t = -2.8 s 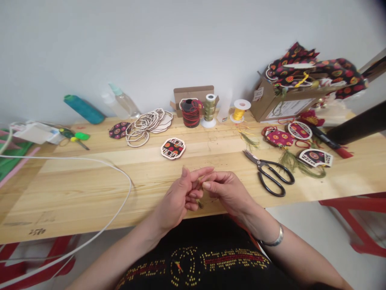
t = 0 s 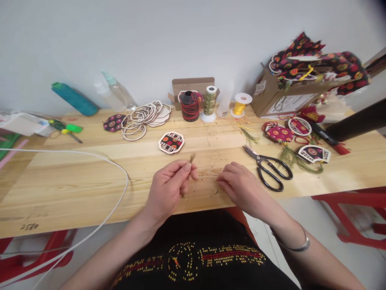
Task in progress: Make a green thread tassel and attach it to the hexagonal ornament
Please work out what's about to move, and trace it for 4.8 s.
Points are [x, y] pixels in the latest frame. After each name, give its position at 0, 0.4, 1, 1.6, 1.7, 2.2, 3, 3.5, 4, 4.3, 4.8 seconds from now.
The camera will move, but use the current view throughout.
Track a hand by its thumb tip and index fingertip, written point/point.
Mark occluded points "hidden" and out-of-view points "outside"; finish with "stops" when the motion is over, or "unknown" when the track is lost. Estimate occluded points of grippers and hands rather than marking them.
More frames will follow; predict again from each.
green thread bundle: [191, 163] [203, 170] stops
left hand: [192, 166]/[197, 168] [203, 171]/[208, 176] [203, 170]/[203, 178] [204, 170]/[205, 177] [204, 171]/[205, 178] [203, 172]/[204, 178] [201, 170]/[203, 176] [200, 171]/[201, 182] [201, 171]/[202, 183] [201, 171]/[201, 183] [204, 173]/[205, 184]
right hand: [220, 180]/[220, 187] [215, 172]/[211, 176] [213, 165]/[213, 170] [211, 165]/[209, 168] [211, 165]/[208, 168] [223, 153]/[219, 159] [207, 167]/[207, 169] [202, 170]/[203, 170] [204, 168]/[205, 171] [203, 171]/[203, 166] [203, 170]/[205, 171]

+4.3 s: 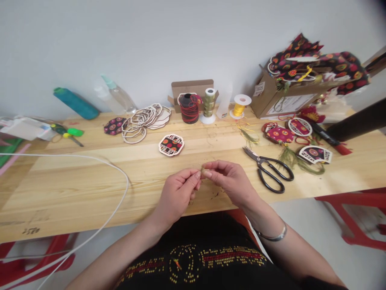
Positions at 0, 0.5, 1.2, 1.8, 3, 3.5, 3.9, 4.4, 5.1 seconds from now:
green thread bundle: [201, 172] [202, 174] [207, 171] [206, 180] [198, 176] [201, 178] [195, 183] [198, 186] [199, 187]
left hand: [201, 174]/[201, 186] [204, 175]/[205, 187] [203, 176]/[206, 168] [207, 177]/[202, 190] [203, 174]/[204, 178] [204, 175]/[205, 181] [200, 169]/[200, 175] [202, 177]/[202, 185] [204, 172]/[204, 177]
right hand: [203, 173]/[203, 168] [203, 173]/[205, 174] [213, 162]/[217, 167] [209, 186]/[204, 191] [203, 230]/[204, 237] [207, 173]/[202, 180] [210, 164]/[211, 169] [196, 172]/[194, 171] [198, 166]/[202, 171]

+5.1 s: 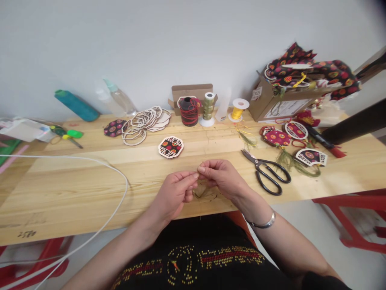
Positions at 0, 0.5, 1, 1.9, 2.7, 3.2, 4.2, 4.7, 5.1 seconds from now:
green thread bundle: [198, 188] [196, 190] [195, 188] [193, 188] [197, 192] [197, 192] [188, 190] stops
black-handled scissors: [263, 168] [263, 168] [261, 166] [244, 194] [229, 187] [228, 186] [247, 235] [256, 175] [257, 171]
left hand: [204, 174]/[204, 179] [199, 173]/[201, 175] [199, 172]/[199, 172] [198, 170]/[198, 171] [204, 175]/[206, 178] [204, 175]/[205, 178] [192, 168]/[194, 170] [194, 171]/[195, 173] [195, 170]/[197, 173]
right hand: [197, 168]/[202, 174] [247, 163]/[245, 159] [265, 174]/[266, 168] [233, 211]/[238, 202] [218, 195]/[227, 203] [217, 196]/[233, 201] [249, 266]/[254, 236] [254, 180]/[263, 183] [262, 175]/[270, 180]

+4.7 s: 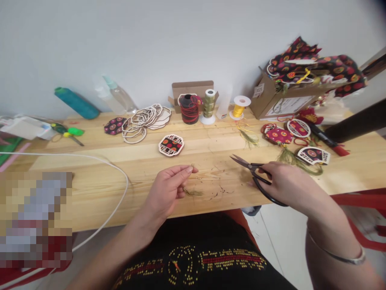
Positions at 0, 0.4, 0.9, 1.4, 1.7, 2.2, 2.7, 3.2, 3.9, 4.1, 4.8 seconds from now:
green thread bundle: [189, 190] [189, 190] [189, 189] [191, 189] [193, 189] [193, 187] [192, 186] [192, 186] [193, 186] [197, 186] [200, 186]
left hand: [193, 169]/[195, 172] [194, 168]/[197, 172] [196, 168]/[198, 171] [195, 167]/[198, 170] [197, 168]/[200, 173] [197, 167]/[198, 171] [197, 167]/[197, 169] [196, 166]/[198, 167] [198, 171]/[200, 172] [202, 175]/[206, 175] [202, 176]/[208, 181]
right hand: [255, 178]/[264, 181] [263, 173]/[270, 178] [226, 184]/[214, 179] [224, 162]/[225, 168] [208, 176]/[205, 181] [202, 186]/[201, 191] [200, 190]/[202, 195] [200, 189]/[203, 196] [208, 171]/[204, 164] [203, 176]/[199, 170] [201, 172]/[206, 179]

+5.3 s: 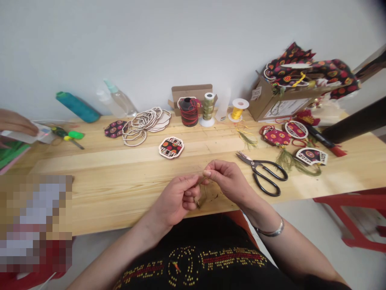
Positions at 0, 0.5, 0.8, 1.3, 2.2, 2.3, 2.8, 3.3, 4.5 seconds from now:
left hand: [200, 174]/[206, 183] [196, 170]/[207, 178] [202, 176]/[208, 184] [204, 178]/[205, 184] [206, 179]/[208, 186] [203, 176]/[209, 185] [193, 167]/[209, 182] [202, 178]/[210, 183] [205, 184]/[209, 197]

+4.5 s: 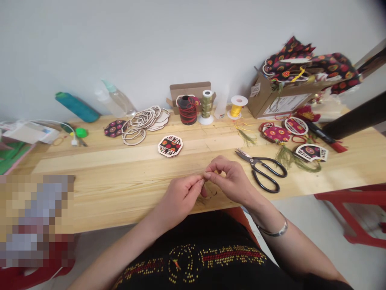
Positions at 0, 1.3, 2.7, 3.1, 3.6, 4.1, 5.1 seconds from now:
green thread bundle: [203, 184] [200, 184] [199, 169] [197, 171] [198, 169] [196, 163] [207, 153]
left hand: [204, 182]/[208, 194] [201, 180]/[212, 181] [195, 155]/[210, 154] [200, 157]/[206, 163] [202, 160]/[203, 169] [199, 161]/[201, 166] [189, 166]/[192, 157]
right hand: [206, 174]/[208, 178] [203, 174]/[200, 182] [205, 153]/[207, 162] [202, 152]/[203, 159] [201, 154]/[203, 160] [206, 149]/[200, 153] [213, 134]/[215, 141]

